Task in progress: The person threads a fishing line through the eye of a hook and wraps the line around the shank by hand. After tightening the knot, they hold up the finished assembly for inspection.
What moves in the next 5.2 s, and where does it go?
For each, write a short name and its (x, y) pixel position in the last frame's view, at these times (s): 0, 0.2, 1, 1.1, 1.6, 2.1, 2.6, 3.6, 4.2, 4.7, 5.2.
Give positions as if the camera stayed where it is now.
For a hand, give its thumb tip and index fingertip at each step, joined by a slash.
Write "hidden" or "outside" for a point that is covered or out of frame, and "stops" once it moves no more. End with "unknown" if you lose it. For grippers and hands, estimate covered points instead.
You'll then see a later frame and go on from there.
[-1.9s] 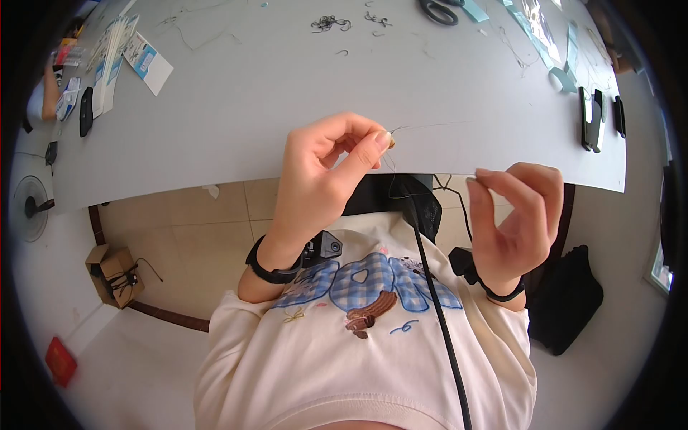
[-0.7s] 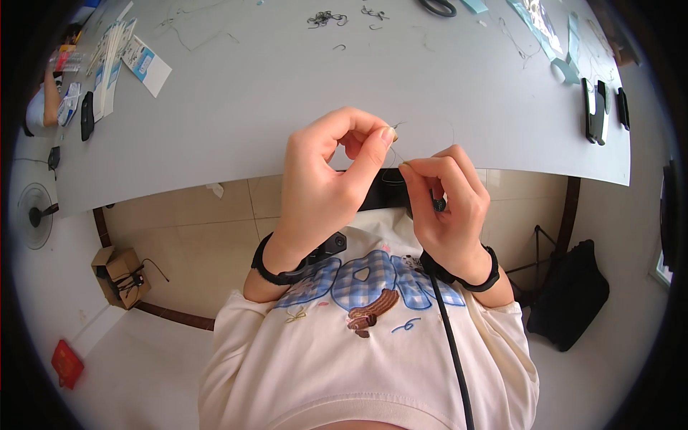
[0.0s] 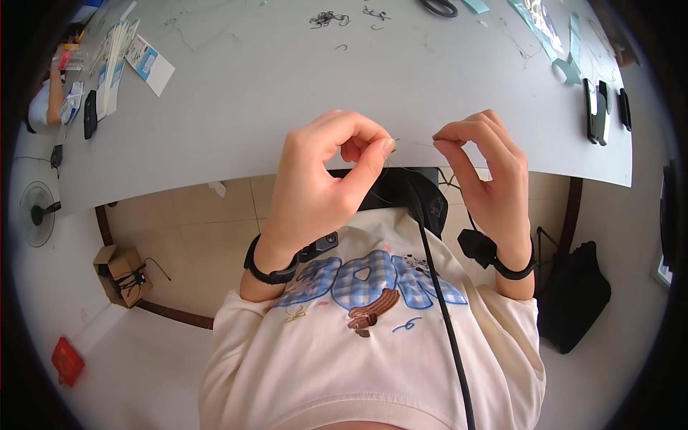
small dark fishing hook: (393, 140) (395, 138) (396, 147) (395, 147) (395, 145) (399, 150) (400, 159) (416, 205) stops
thin fishing line: (416, 143) (412, 153) (431, 142) (434, 141) (440, 136) (448, 137) (439, 156) (429, 187) (430, 186) (426, 197) (421, 197)
left hand: (381, 146)/(380, 152) (382, 144)/(381, 150) (384, 152)/(384, 158) (384, 153)/(384, 159) (386, 150)/(386, 157) (388, 153)/(385, 161) (384, 163)/(384, 170) (381, 205)/(403, 202) (376, 202)/(396, 199) (378, 207)/(401, 203) unknown
right hand: (443, 148)/(442, 135) (441, 166)/(442, 158) (481, 155)/(476, 143) (484, 152)/(479, 142) (497, 146)/(494, 138) (507, 146)/(507, 138) (493, 151)/(485, 134) (449, 170)/(453, 170) (475, 183)/(477, 174) (442, 208)/(440, 197) (448, 210)/(443, 189)

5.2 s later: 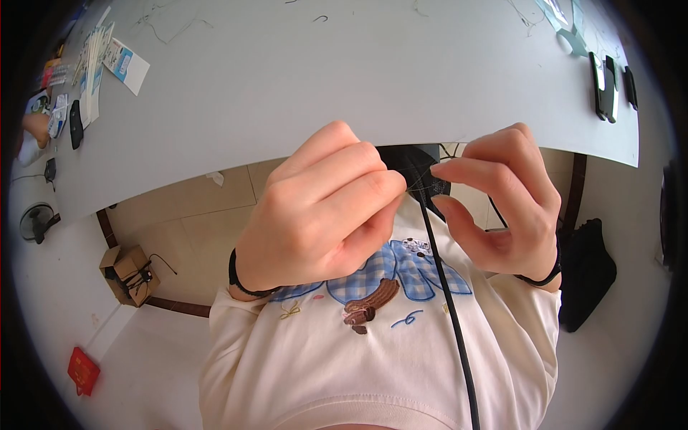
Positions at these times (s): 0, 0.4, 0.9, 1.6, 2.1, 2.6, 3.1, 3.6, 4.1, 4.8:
small dark fishing hook: (409, 190) (406, 189) (399, 179) (396, 180) (404, 202) (390, 179) (404, 198) (410, 214) (406, 197) (411, 211)
thin fishing line: (420, 181) (416, 181) (415, 180) (405, 185) (400, 183) (401, 186) (406, 189) (406, 191) (411, 206) (415, 197)
right hand: (451, 193)/(445, 171) (444, 185)/(435, 174) (447, 189)/(445, 181) (425, 202)/(423, 188) (402, 161)/(399, 161) (432, 199)/(427, 195) (423, 200)/(420, 191) (424, 181)/(420, 180) (436, 216)/(427, 209) (425, 218)/(419, 208)

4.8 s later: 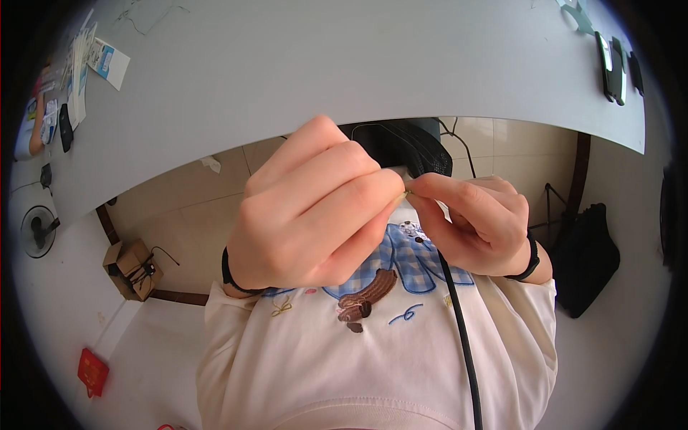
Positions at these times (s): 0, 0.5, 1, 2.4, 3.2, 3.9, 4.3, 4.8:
small dark fishing hook: (406, 192) (416, 222) (418, 219) (420, 223) (421, 210) (418, 185) (418, 193) (422, 218)
thin fishing line: (411, 175) (401, 194) (412, 205) (417, 204) (418, 194) (418, 196) (417, 193) (415, 207)
left hand: (359, 190)/(385, 181) (371, 214)/(394, 210) (364, 224)/(391, 210) (394, 219)/(401, 215) (371, 217)/(393, 204) (372, 179)/(388, 174) (370, 183)/(384, 181) (386, 210)/(394, 207)
right hand: (424, 199)/(417, 188) (422, 198)/(418, 193) (429, 197)/(426, 192) (431, 188)/(432, 185) (439, 181)/(440, 175) (430, 211)/(428, 213) (428, 214)/(430, 200) (425, 211)/(420, 199)

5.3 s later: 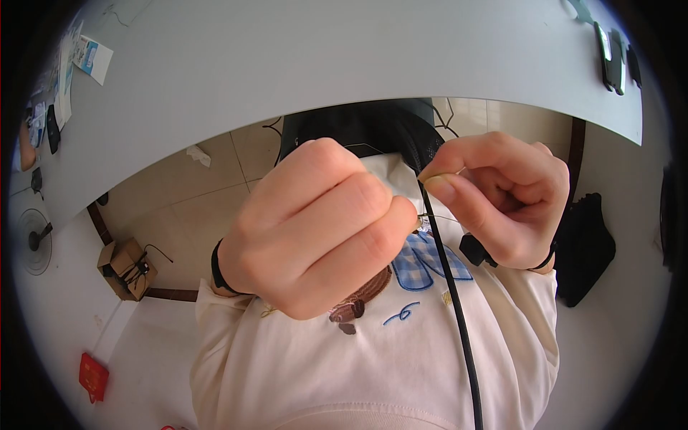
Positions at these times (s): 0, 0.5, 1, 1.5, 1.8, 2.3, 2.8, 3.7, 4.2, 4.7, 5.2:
small dark fishing hook: (423, 215) (419, 198) (417, 178) (422, 210) (418, 208) (423, 186) (422, 207) (418, 195) (418, 191) (423, 203) (418, 198)
left hand: (392, 210)/(395, 201) (370, 205)/(392, 191) (367, 175)/(388, 167) (383, 206)/(392, 196) (374, 221)/(391, 202) (372, 185)/(395, 174) (383, 195)/(394, 190) (376, 199)/(390, 191) (380, 181)/(388, 178) (377, 197)/(396, 194) (377, 193)/(384, 188)
right hand: (445, 183)/(440, 175) (452, 187)/(444, 183) (434, 212)/(437, 200) (424, 199)/(420, 192) (438, 195)/(436, 189) (439, 208)/(435, 202) (433, 204)/(432, 196) (450, 206)/(450, 200) (438, 226)/(439, 209) (453, 185)/(445, 180) (434, 218)/(427, 214)

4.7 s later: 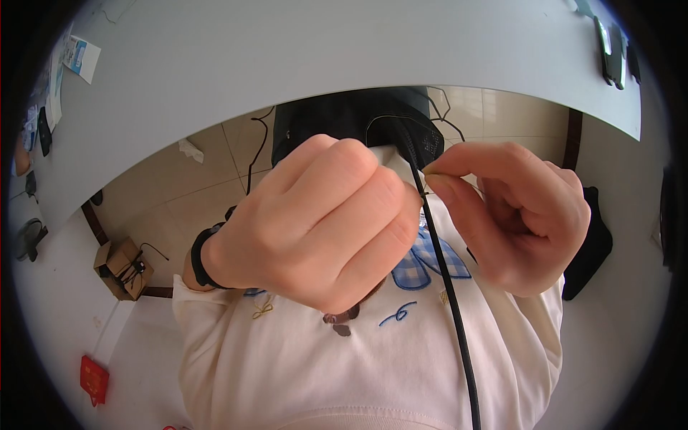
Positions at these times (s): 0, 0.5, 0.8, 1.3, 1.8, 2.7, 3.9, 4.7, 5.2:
small dark fishing hook: (425, 195) (419, 189) (419, 190) (414, 210) (409, 212) (398, 214) (400, 210) (392, 234) (400, 205)
thin fishing line: (424, 183) (417, 199) (415, 201) (408, 199) (404, 203) (401, 210) (397, 217) (400, 234) (411, 196)
left hand: (374, 189)/(396, 184) (373, 185)/(382, 179) (379, 182)/(387, 175) (375, 195)/(382, 188) (371, 220)/(379, 205) (361, 203)/(372, 198) (356, 205)/(368, 196) (359, 224)/(365, 221) (372, 204)/(371, 211)
right hand: (456, 175)/(449, 169) (436, 211)/(430, 207) (429, 211)/(429, 200) (423, 199)/(420, 190) (424, 208)/(421, 200) (414, 222)/(413, 213) (414, 229)/(412, 222) (420, 236)/(414, 226) (415, 208)/(417, 198)

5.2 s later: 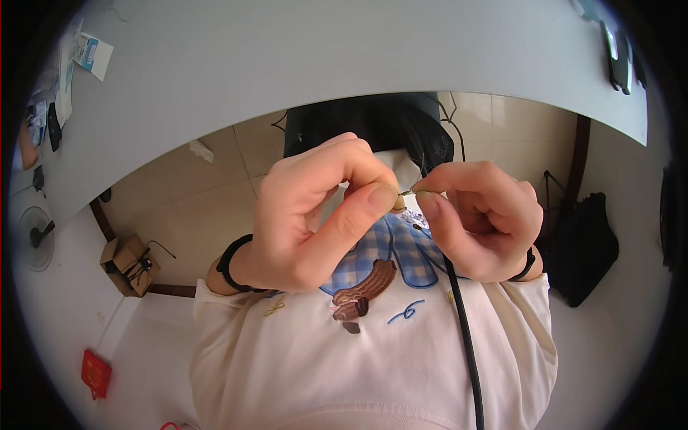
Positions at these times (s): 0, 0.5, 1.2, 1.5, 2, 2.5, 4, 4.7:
small dark fishing hook: (405, 193) (403, 155) (405, 71) (420, 105) (419, 103) (416, 111) (418, 121) (378, 65)
thin fishing line: (417, 186) (435, 165) (414, 64) (427, 90) (427, 82) (427, 82) (422, 106) (428, 94)
left hand: (378, 192)/(378, 200) (378, 149)/(369, 182) (377, 79)/(398, 96) (393, 106)/(389, 115) (388, 110)/(387, 117) (377, 125)/(382, 113) (401, 131)/(392, 137) (364, 72)/(359, 72)
right hand: (421, 200)/(422, 189) (458, 195)/(469, 184) (448, 84)/(441, 69) (443, 111)/(446, 102) (441, 110)/(444, 98) (439, 116)/(441, 103) (441, 134)/(434, 123) (511, 136)/(498, 123)

